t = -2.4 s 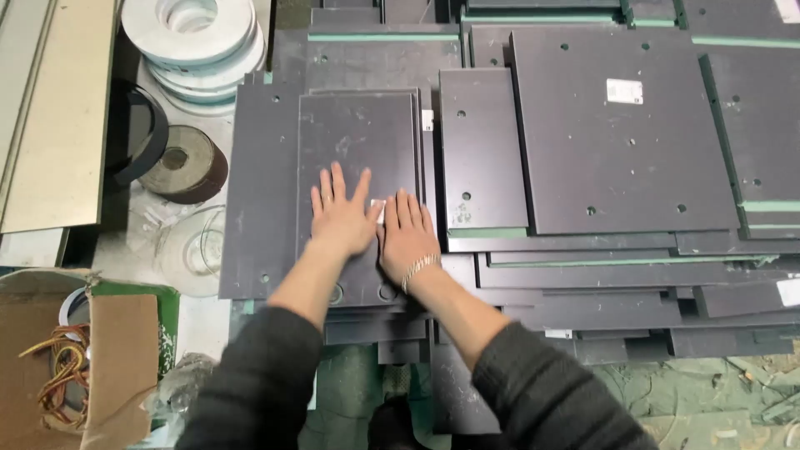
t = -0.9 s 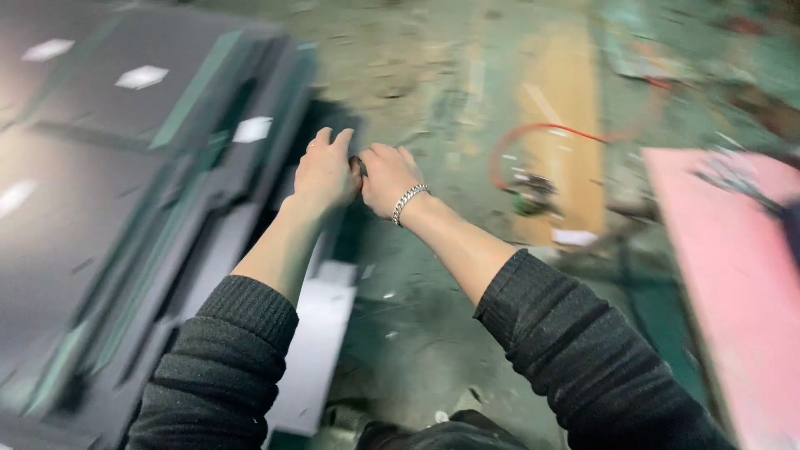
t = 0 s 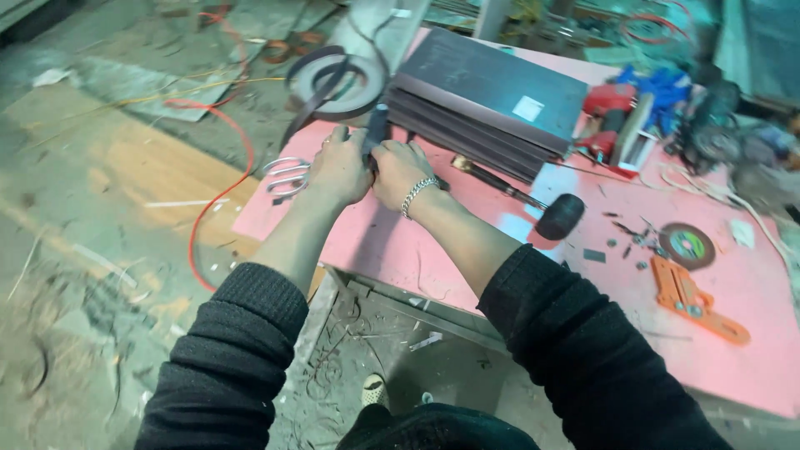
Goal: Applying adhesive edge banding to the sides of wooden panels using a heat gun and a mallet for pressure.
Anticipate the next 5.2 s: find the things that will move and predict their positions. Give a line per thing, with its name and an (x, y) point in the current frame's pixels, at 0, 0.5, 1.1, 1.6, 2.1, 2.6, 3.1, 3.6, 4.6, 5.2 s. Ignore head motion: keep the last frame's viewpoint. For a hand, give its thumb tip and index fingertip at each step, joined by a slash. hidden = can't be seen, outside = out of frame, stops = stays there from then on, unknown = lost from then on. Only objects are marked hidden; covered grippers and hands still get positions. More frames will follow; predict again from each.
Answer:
dark rectangular panel with white label: (490, 82) (490, 82) (490, 82) (490, 82) (490, 82) (490, 82) (490, 82) (459, 34) (466, 30) (471, 42)
black rubber mallet: (525, 199) (525, 199) (495, 175) (495, 175) (510, 176) (489, 175) stops
left hand: (368, 164)/(365, 136) (398, 150)/(397, 127) (405, 151)/(407, 130) (402, 149)/(401, 128) (431, 140)/(429, 120) (461, 113)/(460, 87) (462, 90)/(458, 79) (479, 100)/(476, 96) (482, 95)/(468, 98) (466, 100)/(448, 102)
right hand: (377, 175)/(373, 160) (406, 162)/(405, 153) (416, 165)/(419, 151) (419, 158)/(424, 150) (450, 148)/(451, 137) (481, 114)/(494, 86) (477, 113)/(490, 100) (482, 108)/(482, 102) (484, 113)/(484, 112) (504, 114)/(500, 115)

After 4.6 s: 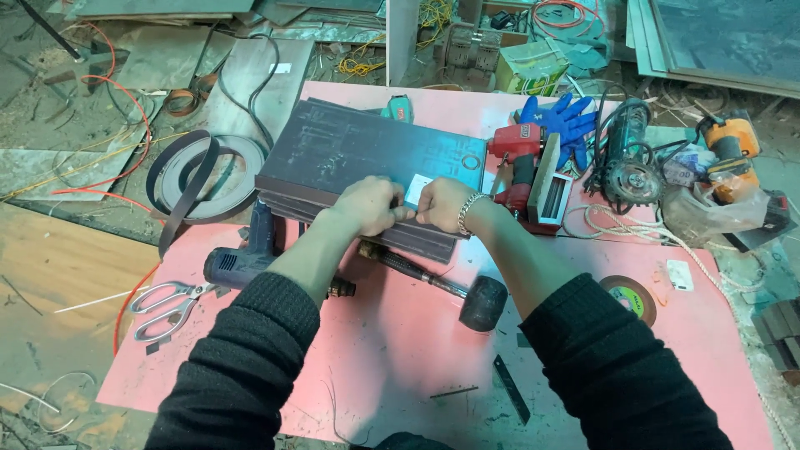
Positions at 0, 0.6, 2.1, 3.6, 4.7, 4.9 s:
dark rectangular panel with white label: (372, 159) (384, 171) (379, 246) (356, 427) (361, 409) (366, 398)
thin black blade: (511, 389) (511, 389) (511, 389) (436, 371) (346, 346) (342, 327)
left hand: (410, 212)/(397, 210) (392, 218)/(372, 218) (288, 235)/(284, 239) (323, 381)/(328, 384) (333, 358)/(334, 355) (333, 344)/(334, 338)
right hand: (419, 221)/(422, 216) (439, 229)/(437, 226) (484, 275)/(494, 276) (424, 388)/(442, 370) outside (417, 449)/outside

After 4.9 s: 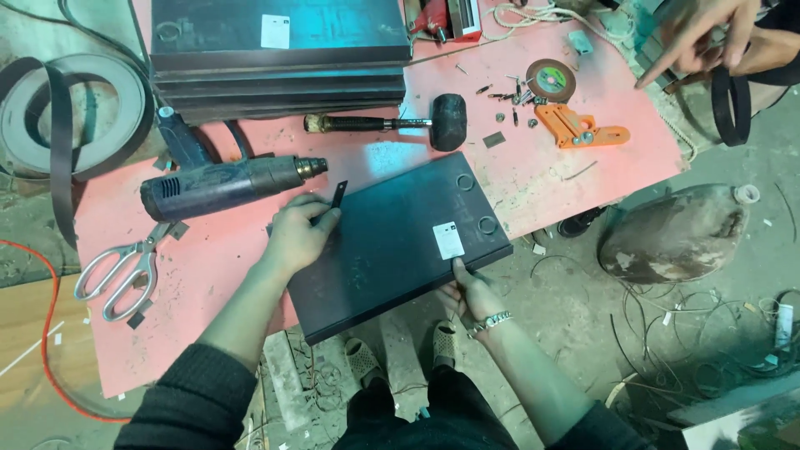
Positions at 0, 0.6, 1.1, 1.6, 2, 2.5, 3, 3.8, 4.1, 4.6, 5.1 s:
dark rectangular panel with white label: (391, 245) (390, 246) (445, 258) (497, 153) (428, 169) (428, 174) (424, 182) (428, 180) (428, 181) stops
black rubber mallet: (396, 124) (396, 124) (393, 137) (247, 247) (279, 313) (311, 246) (352, 231) (442, 188) (431, 175) (443, 198) (497, 174)
thin black blade: (338, 198) (368, 179) hidden hidden hidden hidden hidden hidden hidden hidden hidden
left hand: (339, 212)/(336, 210) (364, 189)/(362, 191) (405, 140)/(399, 136) (251, 255)/(232, 217) (285, 305)/(249, 271) (310, 245)/(297, 209) (344, 237)/(337, 194) (430, 196)/(427, 155) (424, 184)/(413, 145) (431, 212)/(427, 171) (487, 182)/(476, 145)
right hand: (451, 260)/(449, 273) (419, 278)/(415, 285) (492, 271)/(494, 279) (490, 144)/(473, 131) (398, 179)/(394, 141) (396, 179)/(390, 137) (395, 184)/(397, 150) (453, 162)/(441, 116) (450, 166)/(444, 119) (507, 163)/(515, 126) (505, 158)/(505, 115)

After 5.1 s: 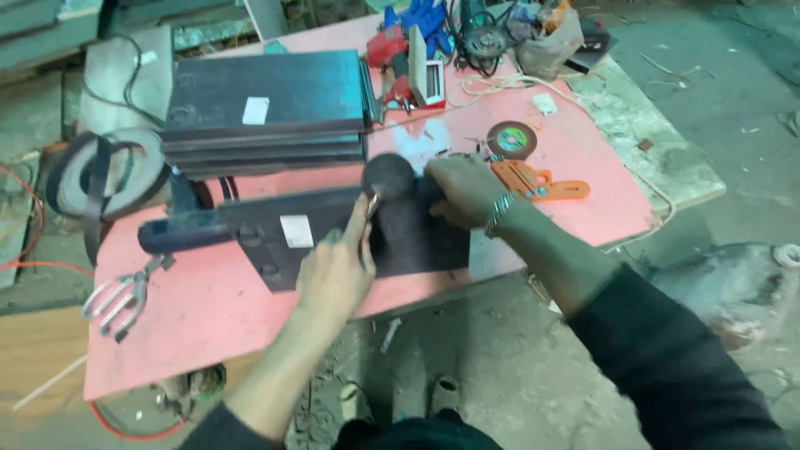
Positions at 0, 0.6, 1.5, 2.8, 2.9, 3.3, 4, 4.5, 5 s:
dark rectangular panel with white label: (352, 235) (353, 242) (336, 245) (383, 244) (401, 236) (450, 256) (404, 248) (415, 250) (405, 248)
black rubber mallet: (366, 225) (370, 233) (441, 193) (217, 291) (207, 295) (195, 322) (191, 306) (213, 327) (317, 394)
left hand: (367, 231)/(367, 200) (373, 246)/(375, 211) (439, 207)/(447, 173) (223, 288)/(226, 278) (217, 292)/(219, 279) (210, 315)/(211, 305) (225, 293)/(226, 280) (246, 313)/(236, 298) (311, 369)/(320, 373)
right hand: (430, 211)/(430, 174) (441, 215)/(450, 169) (488, 202)/(466, 211) (470, 169)/(481, 201) (482, 143)/(508, 171) (384, 160)/(386, 154) (313, 294)/(315, 286) (425, 317)/(383, 277) (360, 249)/(352, 213)

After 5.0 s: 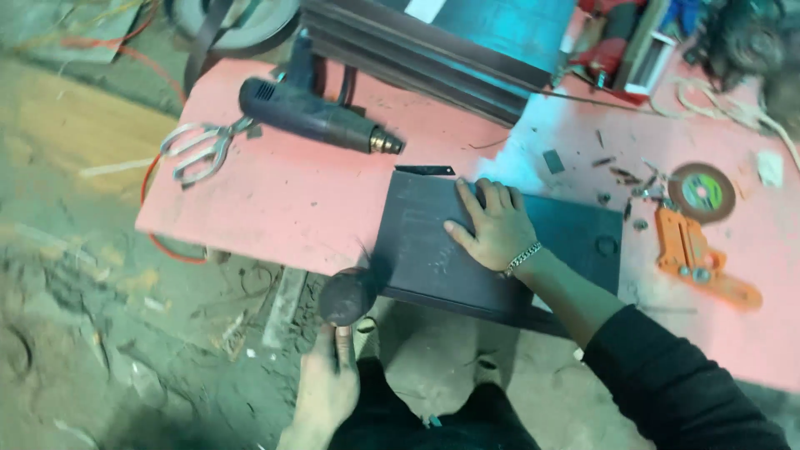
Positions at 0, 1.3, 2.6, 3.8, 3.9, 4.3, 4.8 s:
dark rectangular panel with white label: (498, 252) (525, 271) (538, 273) (563, 278) (557, 278) stops
black rubber mallet: (335, 354) (419, 370) (546, 382) (665, 425) (637, 418) (563, 394) (460, 370)
left hand: (342, 328)/(346, 331) (410, 342)/(415, 353) (532, 356)/(514, 347) (646, 397)/(613, 368) (627, 380)/(599, 364) (548, 367)/(521, 346) (443, 335)/(439, 329)
right hand: (448, 226)/(461, 181) (463, 222)/(456, 188) (509, 247)/(498, 206) (525, 247)/(508, 208) (521, 248)/(504, 208) (519, 246)/(501, 208) (511, 246)/(499, 209)

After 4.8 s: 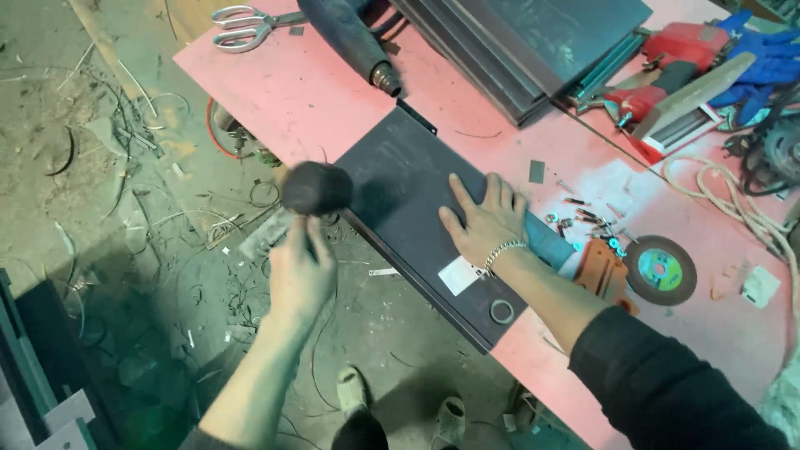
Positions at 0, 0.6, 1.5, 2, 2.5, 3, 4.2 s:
dark rectangular panel with white label: (444, 228) (414, 195) (417, 142) (417, 142) (424, 171) (409, 183) (403, 123)
black rubber mallet: (304, 247) (233, 139) (288, 44) stops
thin black blade: (418, 116) (418, 116) (437, 116) (436, 93) (446, 122) (454, 107) (488, 172)
left hand: (317, 224)/(323, 227) (257, 153)/(265, 140) outside/(376, 2) (455, 63)/(465, 72) (438, 117)/(443, 116) (448, 105)/(442, 116) (479, 171)/(484, 170)
right hand: (440, 208)/(454, 179) (445, 203)/(455, 171) (447, 127)/(449, 117) (461, 140)/(469, 136) (426, 231)/(427, 282) (402, 242)/(408, 271) (469, 97)/(472, 104)

